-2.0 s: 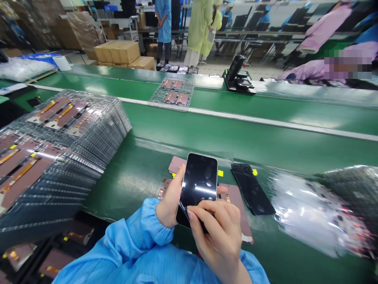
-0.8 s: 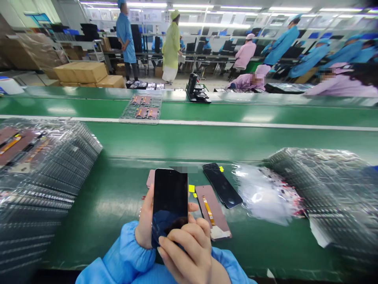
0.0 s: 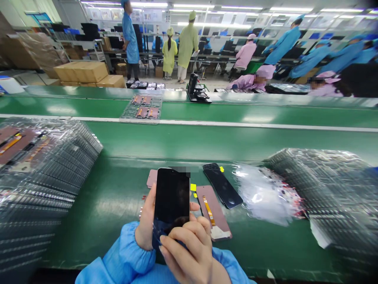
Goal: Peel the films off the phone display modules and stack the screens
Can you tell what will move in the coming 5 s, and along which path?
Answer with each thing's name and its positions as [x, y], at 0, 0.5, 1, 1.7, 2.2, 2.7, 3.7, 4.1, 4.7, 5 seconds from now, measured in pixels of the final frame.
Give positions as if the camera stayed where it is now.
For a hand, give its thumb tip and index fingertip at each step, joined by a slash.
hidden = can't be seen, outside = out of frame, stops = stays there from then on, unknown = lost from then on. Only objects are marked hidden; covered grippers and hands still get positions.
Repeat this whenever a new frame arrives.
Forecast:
black-screen phone display assembly with light blue frame: [172, 207] [175, 218] [177, 221] [178, 221] [176, 222] [163, 231] [166, 234] [167, 233] [163, 214] [160, 199]
left hand: [158, 183]/[194, 209] [161, 193]/[188, 204] [164, 200]/[188, 205] [165, 201]/[186, 204] [163, 196]/[192, 210] [158, 194]/[188, 228] [160, 196]/[193, 234] [162, 196]/[193, 245] [153, 186]/[184, 204] [144, 179]/[173, 183]
right hand: [168, 244]/[163, 240] [199, 197]/[195, 188] [200, 196]/[196, 186] [201, 194]/[195, 185] [203, 193]/[196, 190] [195, 202]/[188, 203] [197, 210]/[191, 211] [193, 214]/[193, 213] [197, 199]/[191, 191] [185, 225]/[174, 222]

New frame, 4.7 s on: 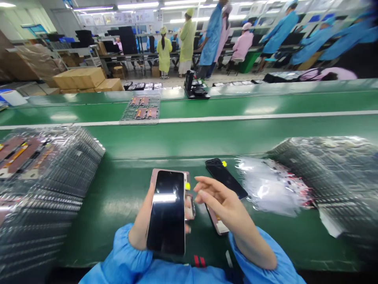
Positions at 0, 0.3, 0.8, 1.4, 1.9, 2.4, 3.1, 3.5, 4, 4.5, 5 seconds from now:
black-screen phone display assembly with light blue frame: [168, 211] [164, 197] [164, 199] [165, 200] [161, 195] [161, 194] [158, 195] [158, 197] [155, 198] [157, 199] [153, 198]
left hand: [156, 185]/[187, 200] [147, 179]/[175, 181] [148, 180]/[174, 181] [161, 184]/[177, 183] [147, 178]/[168, 175] [147, 177]/[169, 176] [142, 181]/[166, 176] [140, 185]/[162, 176] [137, 189]/[160, 178] [139, 185]/[161, 177] [136, 190]/[158, 178]
right hand: [199, 195]/[194, 187] [189, 221]/[178, 218] [191, 230]/[177, 226] [186, 210]/[187, 207] [185, 220]/[181, 226] [186, 218]/[183, 225] [186, 218]/[186, 224] [188, 217]/[187, 226] [186, 217]/[185, 222] [185, 214]/[186, 222] [184, 214]/[185, 218]

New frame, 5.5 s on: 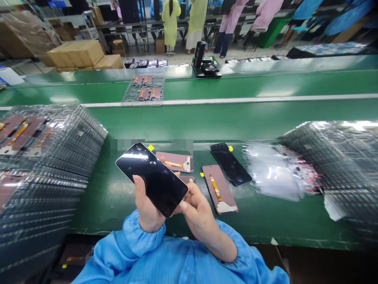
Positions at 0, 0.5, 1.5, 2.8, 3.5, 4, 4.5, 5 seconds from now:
black-screen phone display assembly with light blue frame: [152, 179] [150, 180] [152, 181] [155, 176] [161, 183] [160, 179] [165, 177] [169, 187]
left hand: [135, 173]/[160, 161] [132, 175]/[156, 161] [129, 174]/[161, 161] [132, 159]/[167, 163] [145, 176]/[175, 170] [144, 180]/[168, 164] [145, 179]/[172, 162] [151, 172]/[174, 169]
right hand: [179, 201]/[182, 197] [175, 207]/[179, 194] [180, 200]/[181, 183] [178, 197]/[179, 195] [176, 184]/[178, 178] [174, 184]/[177, 176] [171, 180]/[178, 176] [179, 183]/[186, 186]

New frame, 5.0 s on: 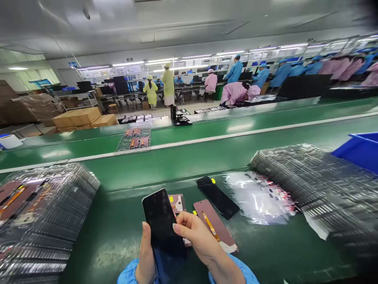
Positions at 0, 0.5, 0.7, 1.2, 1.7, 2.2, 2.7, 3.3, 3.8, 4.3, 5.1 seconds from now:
black-screen phone display assembly with light blue frame: [165, 233] [164, 228] [163, 228] [164, 227] [166, 236] [165, 238] [167, 238] [170, 239] [170, 241] [169, 243] [174, 239]
left hand: [147, 219]/[167, 212] [159, 220]/[169, 211] [163, 220]/[168, 208] [164, 224]/[166, 206] [151, 240]/[146, 198] [153, 236]/[152, 205] [152, 233]/[152, 209] [158, 241]/[159, 215] [152, 238]/[161, 212] [158, 262]/[160, 208] [165, 259]/[155, 210]
right hand: [172, 225]/[181, 230] [165, 246]/[167, 208] [167, 243]/[162, 210] [170, 240]/[161, 212] [174, 258]/[163, 224] [175, 255]/[165, 224] [177, 256]/[165, 226] [168, 252]/[164, 222] [169, 257]/[166, 225] [170, 264]/[166, 229] [171, 260]/[168, 226]

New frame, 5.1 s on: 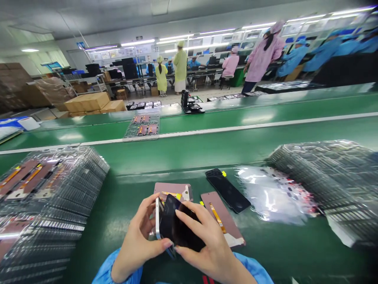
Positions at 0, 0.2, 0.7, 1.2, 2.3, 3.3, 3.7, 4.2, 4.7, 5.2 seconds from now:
black-screen phone display assembly with light blue frame: [180, 227] [179, 229] [176, 233] [177, 230] [178, 227] [175, 230] [176, 229] [175, 227] [176, 236] [177, 246]
left hand: [171, 245]/[162, 197] [169, 254]/[164, 197] [164, 238]/[166, 194] [165, 235]/[165, 193] [173, 244]/[169, 194] [172, 257]/[169, 196] [169, 260]/[168, 197] [168, 254]/[167, 195] [155, 201]/[170, 200] [159, 208]/[178, 205]
right hand: [176, 246]/[175, 214] [176, 246]/[175, 213] [187, 248]/[179, 208] [186, 245]/[179, 210] [176, 253]/[175, 214] [176, 254]/[174, 219] [176, 252]/[174, 220] [173, 260]/[173, 216] [192, 220]/[183, 206] [190, 227]/[189, 235]

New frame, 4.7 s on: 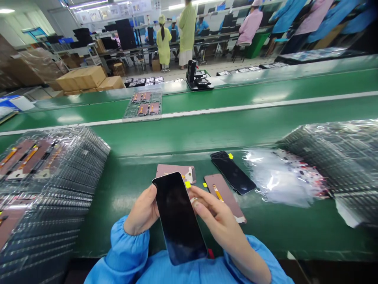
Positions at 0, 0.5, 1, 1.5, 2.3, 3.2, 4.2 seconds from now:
black-screen phone display assembly with light blue frame: [178, 217] [179, 227] [186, 221] [172, 197] [187, 175] [184, 174] [190, 223]
left hand: [156, 184]/[172, 182] [161, 191]/[180, 188] [170, 199]/[180, 185] [157, 182]/[164, 174] [177, 208]/[174, 221] [172, 202]/[178, 195] [179, 201]/[187, 194]
right hand: [196, 203]/[186, 189] [192, 209]/[191, 215] [200, 203]/[199, 211] [193, 212]/[181, 217] [202, 201]/[192, 197] [195, 199]/[187, 193] [204, 180]/[202, 191]

